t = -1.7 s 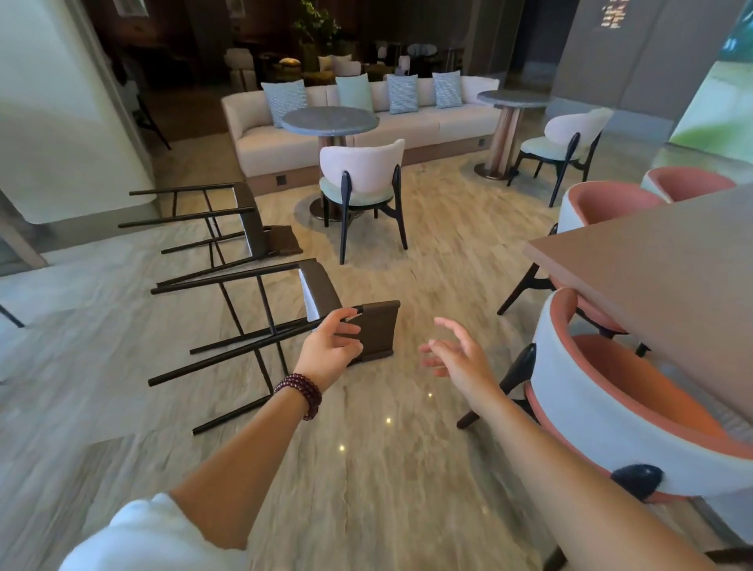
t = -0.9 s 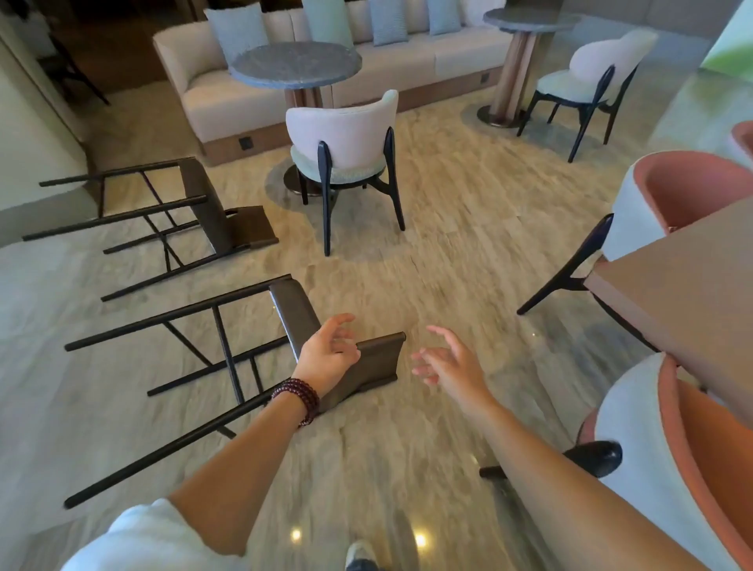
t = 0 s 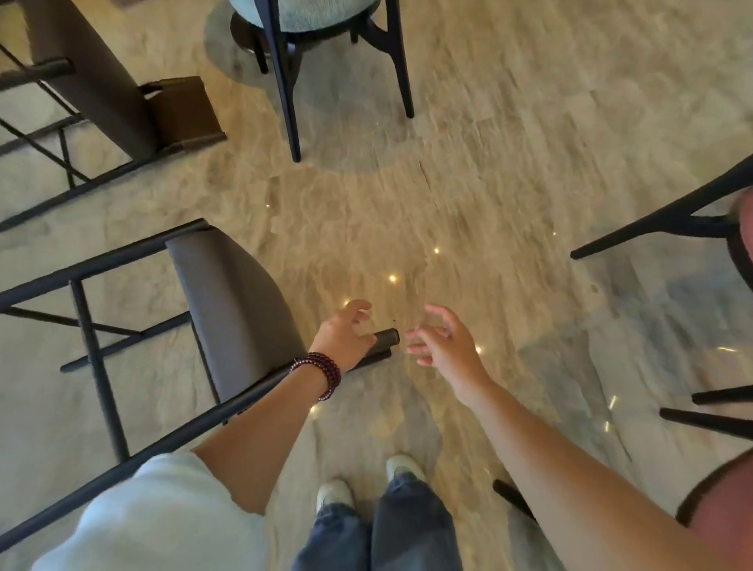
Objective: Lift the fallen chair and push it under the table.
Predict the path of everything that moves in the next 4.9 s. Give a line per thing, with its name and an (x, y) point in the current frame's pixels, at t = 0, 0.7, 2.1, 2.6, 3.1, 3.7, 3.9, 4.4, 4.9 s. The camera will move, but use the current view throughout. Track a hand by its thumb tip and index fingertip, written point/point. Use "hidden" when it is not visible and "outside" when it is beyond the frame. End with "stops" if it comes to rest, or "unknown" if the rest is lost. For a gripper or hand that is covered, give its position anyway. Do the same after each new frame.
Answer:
dark brown bar chair with black legs: (229, 330) (226, 325) outside outside outside outside outside outside hidden
left hand: (373, 337)/(372, 306) (377, 342)/(374, 332) outside unknown
right hand: (416, 329)/(420, 308) (398, 336)/(386, 346) outside unknown

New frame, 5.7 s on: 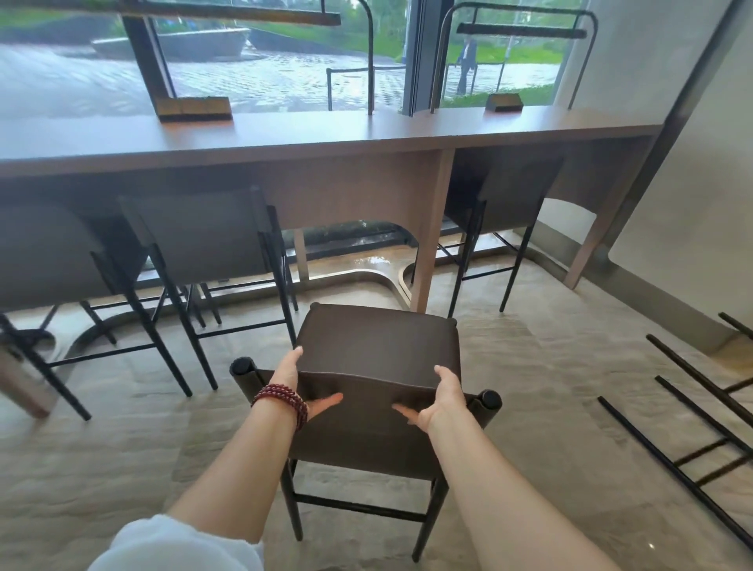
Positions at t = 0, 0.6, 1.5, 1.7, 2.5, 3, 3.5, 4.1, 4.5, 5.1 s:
dark brown bar chair with black legs: (371, 394) (381, 349) (376, 237) (370, 225) (366, 229) (338, 304) stops
left hand: (316, 345)/(316, 369) (335, 303)/(335, 308) (349, 190)/(350, 189) (346, 204)/(343, 195) (340, 207)/(338, 209) (377, 201)/(383, 207) (506, 228)/(514, 225) outside outside outside
right hand: (422, 367)/(426, 383) (423, 316)/(426, 316) (412, 192)/(416, 204) (405, 205)/(404, 201) (397, 208)/(396, 218) (428, 203)/(417, 212) (584, 250)/(572, 249) outside outside outside

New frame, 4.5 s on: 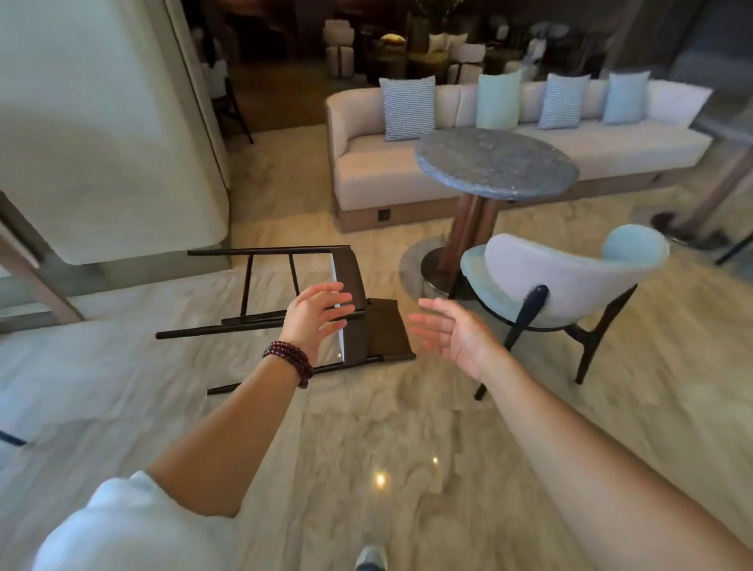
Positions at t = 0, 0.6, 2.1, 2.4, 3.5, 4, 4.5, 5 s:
dark brown bar chair with black legs: (341, 318) (341, 318) (341, 318) (347, 309) (315, 261) (226, 222) (158, 208) (121, 218)
left hand: (338, 298)/(344, 287) (383, 234)/(387, 230) (394, 300)/(394, 298) (392, 311)/(389, 309) (391, 288)/(373, 276) (273, 227)/(270, 227) (180, 202)/(176, 200) (109, 193)/(82, 183)
right hand: (435, 300)/(418, 303) (442, 243)/(432, 247) (409, 309)/(408, 310) (400, 320)/(400, 324) (383, 260)/(377, 274) (281, 192)/(276, 201) (203, 175)/(197, 177) (140, 154)/(144, 169)

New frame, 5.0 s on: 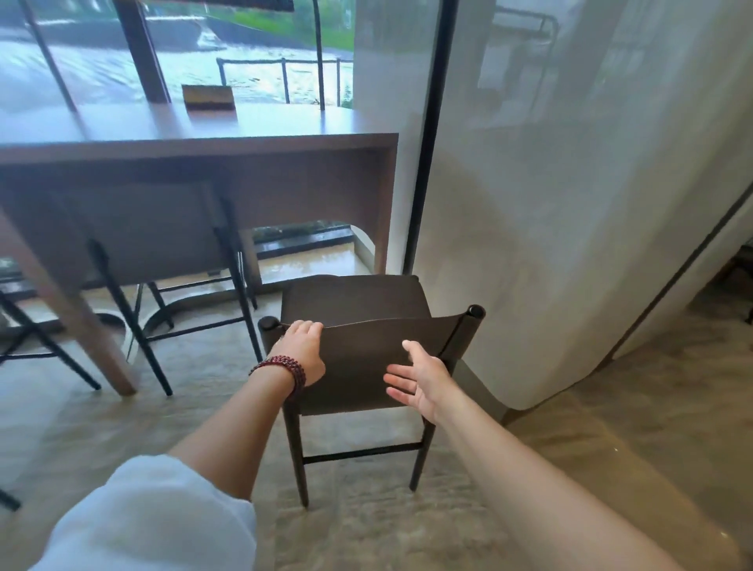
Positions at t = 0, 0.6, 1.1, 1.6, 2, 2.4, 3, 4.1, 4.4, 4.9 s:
dark brown bar chair with black legs: (365, 353) (360, 340) (366, 341) (351, 308) (344, 268) (326, 238) (318, 229) (319, 243) (322, 244) (315, 225)
left hand: (311, 356)/(319, 319) (299, 306)/(310, 326) (320, 307)/(319, 315) (307, 244)/(305, 259) (293, 189)/(291, 214) (272, 164)/(267, 188) (283, 193)/(281, 187) (286, 211)/(280, 206) (257, 235)/(268, 220) (242, 213)/(256, 204)
right hand: (401, 345)/(400, 355) (417, 290)/(413, 307) (421, 311)/(425, 311) (400, 251)/(402, 257) (378, 195)/(389, 215) (348, 156)/(362, 179) (349, 189)/(350, 186) (367, 214)/(363, 204) (401, 234)/(379, 210) (384, 210)/(362, 189)

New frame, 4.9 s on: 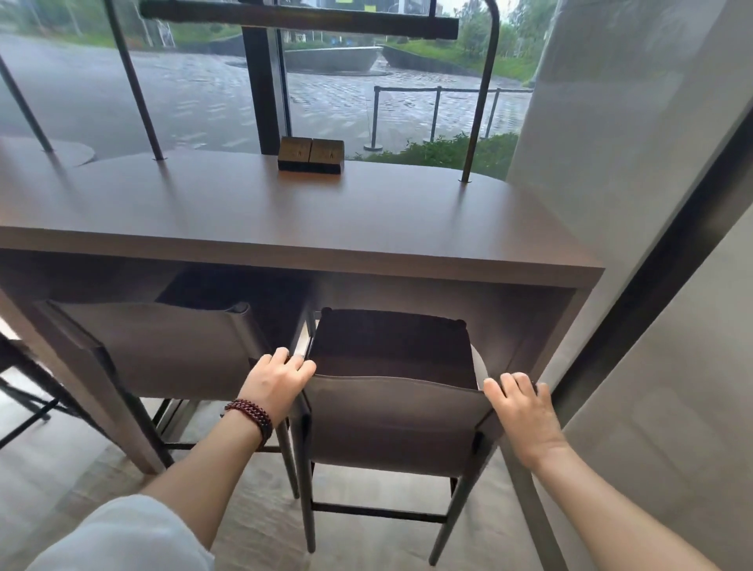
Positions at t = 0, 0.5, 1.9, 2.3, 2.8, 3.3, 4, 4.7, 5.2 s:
dark brown bar chair with black legs: (394, 412) (402, 375) (377, 373) (376, 360) (379, 353) (386, 330) (382, 330) (349, 316) hidden
left hand: (261, 400)/(289, 385) (280, 380)/(305, 357) (300, 358)/(310, 342) (297, 344)/(306, 332) (293, 333)/(316, 304) (240, 319)/(247, 300) (251, 322)/(258, 305) (127, 336)/(133, 301) outside
right hand: (540, 449)/(500, 392) (521, 401)/(497, 366) (501, 365)/(491, 362) (496, 350)/(488, 350) (457, 346)/(451, 332) (300, 327)/(307, 315) (315, 328)/(307, 324) (159, 327)/(152, 297) outside

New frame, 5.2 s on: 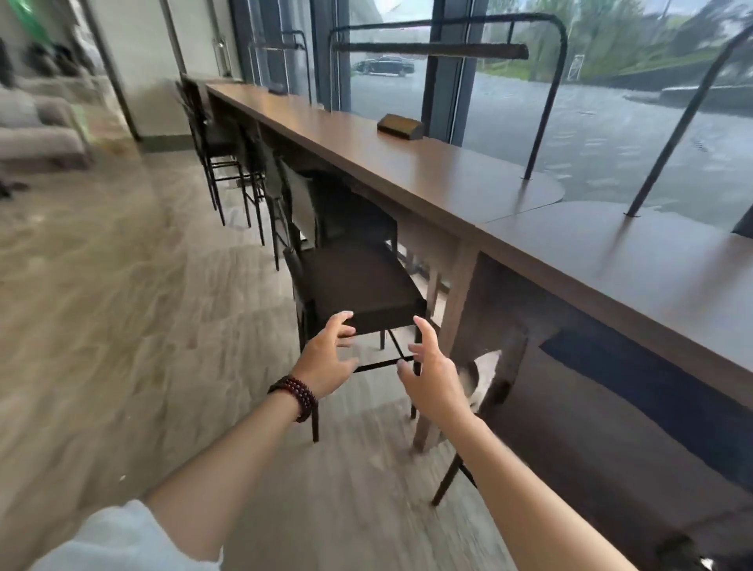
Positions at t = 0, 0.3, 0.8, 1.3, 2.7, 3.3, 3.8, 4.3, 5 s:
dark brown bar chair with black legs: (347, 294) (347, 294) (347, 294) (347, 294) (369, 261) (357, 257) (357, 249) (348, 239) (315, 200)
left hand: (359, 359)/(351, 313) (296, 300)/(284, 267) (257, 230)/(248, 217) (262, 215)/(269, 202) (329, 212)/(336, 208) (320, 216)/(327, 213) (337, 210)/(344, 210) (335, 207)/(341, 209) (288, 171)/(302, 166)
right hand: (398, 358)/(417, 311) (324, 296)/(350, 264) (287, 234)/(312, 217) (279, 237)/(301, 218) (377, 263)/(377, 247) (366, 269)/(367, 252) (373, 269)/(373, 251) (376, 251)/(378, 244) (299, 183)/(312, 172)

